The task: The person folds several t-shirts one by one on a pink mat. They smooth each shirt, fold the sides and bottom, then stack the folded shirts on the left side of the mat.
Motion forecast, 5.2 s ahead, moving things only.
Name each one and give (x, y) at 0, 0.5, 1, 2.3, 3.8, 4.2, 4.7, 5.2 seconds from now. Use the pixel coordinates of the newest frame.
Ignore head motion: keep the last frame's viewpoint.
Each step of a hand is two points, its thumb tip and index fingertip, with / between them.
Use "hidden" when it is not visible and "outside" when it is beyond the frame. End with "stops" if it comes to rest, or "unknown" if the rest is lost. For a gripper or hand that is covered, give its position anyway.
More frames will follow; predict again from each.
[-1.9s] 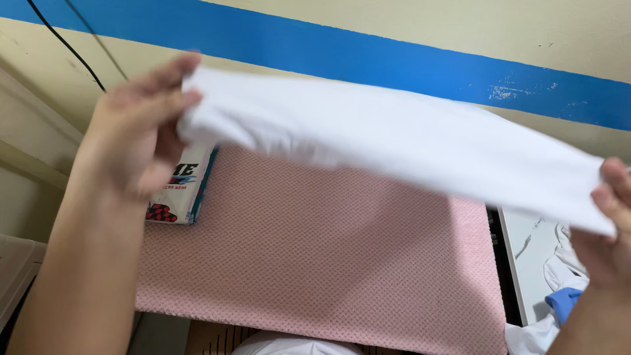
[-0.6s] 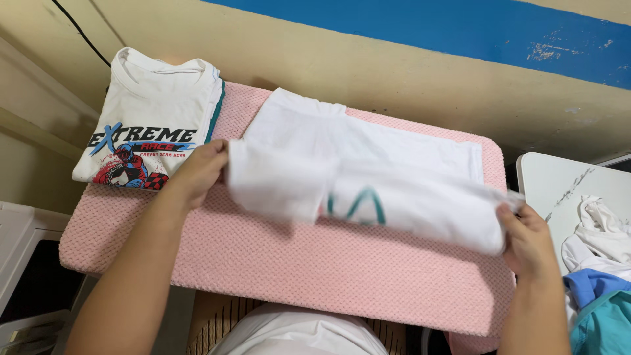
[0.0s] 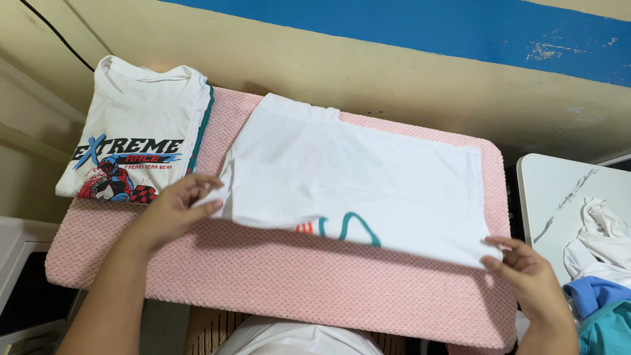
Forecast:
white t-shirt with orange and teal lettering: (355, 187) (352, 193) (350, 197) (344, 210) (345, 211) (345, 209) (350, 213) (361, 214)
left hand: (219, 205)/(222, 186) (211, 229)/(216, 216) (214, 246)/(216, 235) (241, 244)/(230, 225) (284, 251)/(272, 211) (282, 241)/(269, 206) (275, 115)/(260, 106) (288, 94)/(282, 74)
right hand: (486, 261)/(487, 241) (483, 273)/(479, 264) (479, 287)/(476, 278) (390, 274)/(387, 257) (389, 270)/(414, 238) (473, 246)/(495, 231) (470, 170)/(477, 161) (476, 172)/(481, 169)

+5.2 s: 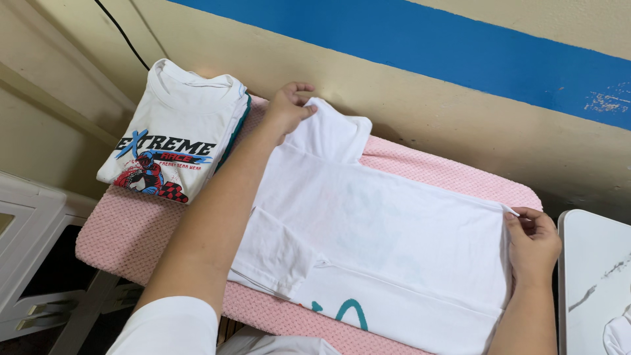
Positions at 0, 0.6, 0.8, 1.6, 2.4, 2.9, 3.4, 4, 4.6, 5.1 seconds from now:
white t-shirt with orange and teal lettering: (375, 242) (363, 263) (366, 264) (363, 267) (361, 269) (363, 270) (362, 271) (357, 267) (358, 262) (308, 254)
left hand: (317, 110)/(313, 89) (248, 236)/(254, 214) (247, 248)/(251, 228) (265, 193)/(262, 171) (274, 240)/(275, 227) (261, 254)/(256, 200) (259, 271)/(250, 251) (310, 237)/(300, 197) (309, 236)/(294, 195) (316, 248)/(334, 230)
right hand: (508, 215)/(515, 213) (520, 296)/(520, 283) (535, 309)/(533, 299) (509, 275)/(524, 280) (507, 273)/(522, 284) (508, 275)/(526, 278) (503, 291)/(528, 283) (340, 251)/(364, 217) (496, 289)/(530, 298) (364, 266)/(380, 224)

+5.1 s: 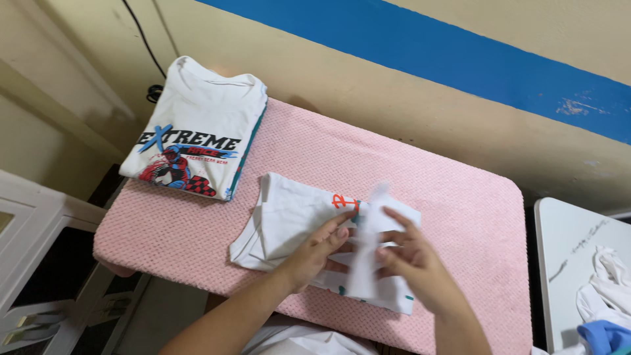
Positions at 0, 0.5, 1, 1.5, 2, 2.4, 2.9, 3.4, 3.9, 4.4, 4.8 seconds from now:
white t-shirt with orange and teal lettering: (330, 242) (314, 237) (312, 235) (314, 239) (315, 239) (313, 239) (315, 237) (307, 232) (269, 246) (178, 37) (199, 127)
left hand: (341, 234)/(353, 219) (269, 217)/(263, 176) (318, 222)/(307, 191) (311, 223)/(292, 187) (311, 223)/(292, 188) (310, 224)/(291, 188) (311, 224)/(291, 188) (325, 257)/(323, 229) (237, 221)/(271, 214) (103, 45)/(149, 16) (173, 161)/(174, 145)
right hand: (385, 249)/(394, 213) (361, 250)/(370, 220) (302, 253)/(326, 201) (367, 210)/(373, 208) (372, 212)/(377, 213) (374, 215)/(380, 202) (356, 305)/(369, 292) (348, 255)/(363, 248) (330, 207)/(334, 202) (333, 213)/(341, 201) (332, 212)/(341, 200)

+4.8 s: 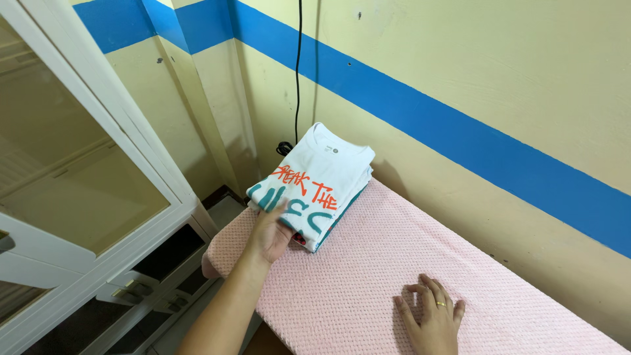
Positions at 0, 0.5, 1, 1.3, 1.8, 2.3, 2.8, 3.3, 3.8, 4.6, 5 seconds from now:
white t-shirt with orange and teal lettering: (314, 184) (318, 186) (330, 188) stops
white t-shirt with black and teal geometric print: hidden hidden hidden outside outside outside (452, 310) (438, 315) (437, 310) (439, 326) (446, 326)
left hand: (287, 204)/(290, 191) (293, 223)/(244, 194) (356, 269)/(340, 214) (429, 353)/(438, 328) (421, 351)/(428, 338) (423, 305)/(433, 303) (413, 291)/(413, 262) (395, 274)/(411, 252) (387, 255)/(383, 240) (454, 299)/(449, 294) (455, 332)/(460, 304)
right hand: (398, 300)/(411, 292) (402, 301)/(414, 292) (401, 302)/(411, 287) (470, 354)/(476, 349) outside outside (478, 336)/(492, 325) (495, 333)/(494, 329) (538, 343)/(528, 342) (477, 322)/(487, 317) (502, 331)/(514, 318)

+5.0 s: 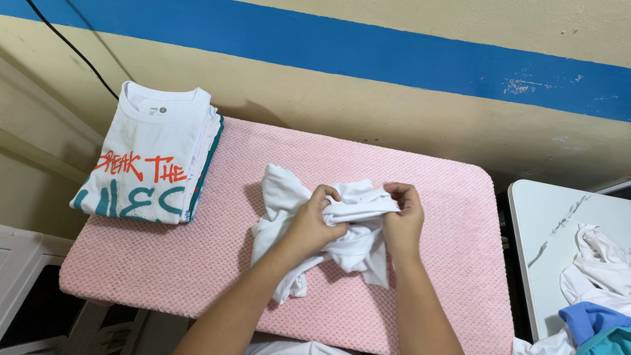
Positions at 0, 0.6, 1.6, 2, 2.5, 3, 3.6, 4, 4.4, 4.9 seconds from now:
white t-shirt with black and teal geometric print: (323, 229) (322, 237) (332, 229) (360, 204) (342, 205) (328, 189) (330, 200) (332, 205) (331, 219) (343, 217)
left hand: (341, 226)/(337, 202) (338, 231)/(343, 211) (330, 230)/(332, 198) (321, 202)/(319, 186) (340, 223)/(334, 196) (322, 208)/(321, 191) (318, 197)/(315, 184) (331, 212)/(328, 195) (331, 234)/(354, 213) (340, 232)/(339, 215)
right hand: (379, 204)/(382, 189) (369, 221)/(369, 186) (441, 196)/(444, 190) (493, 207)/(519, 209) (374, 219)/(371, 207) (359, 221)/(367, 187) (340, 241)/(348, 229) (359, 217)/(365, 200) (363, 216)/(368, 191) (410, 207)/(406, 212)

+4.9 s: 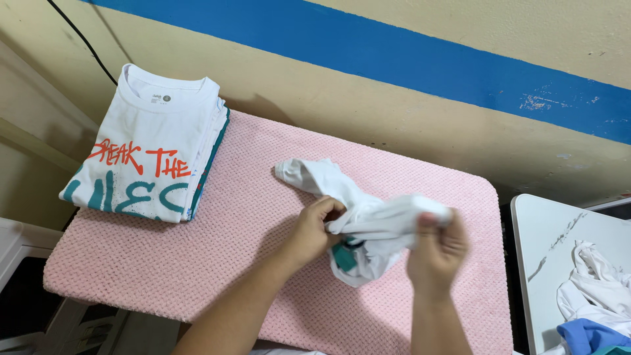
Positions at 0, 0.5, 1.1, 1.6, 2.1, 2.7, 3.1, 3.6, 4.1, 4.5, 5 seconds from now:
white t-shirt with black and teal geometric print: (360, 222) (342, 220) (341, 231) (339, 232) (353, 239) (381, 225) (354, 233) (350, 226) (370, 240) (298, 339) (339, 269)
left hand: (348, 234)/(348, 217) (323, 197)/(347, 194) (316, 188)/(343, 197) (322, 242)/(345, 225) (329, 268)/(353, 245) (232, 213)/(216, 140) (271, 252)/(264, 225) (223, 189)/(236, 186) (202, 243)/(216, 214) (41, 328)/(54, 305) (251, 190)/(251, 170)
right hand: (428, 216)/(422, 221) (360, 223)/(377, 196) (367, 225)/(374, 203) (376, 206)/(392, 191) (381, 212)/(353, 203) (556, 223)/(510, 204) (452, 245)/(443, 242) (488, 239)/(468, 223) (552, 300)/(549, 276) (582, 269)/(598, 259) (475, 221)/(487, 209)

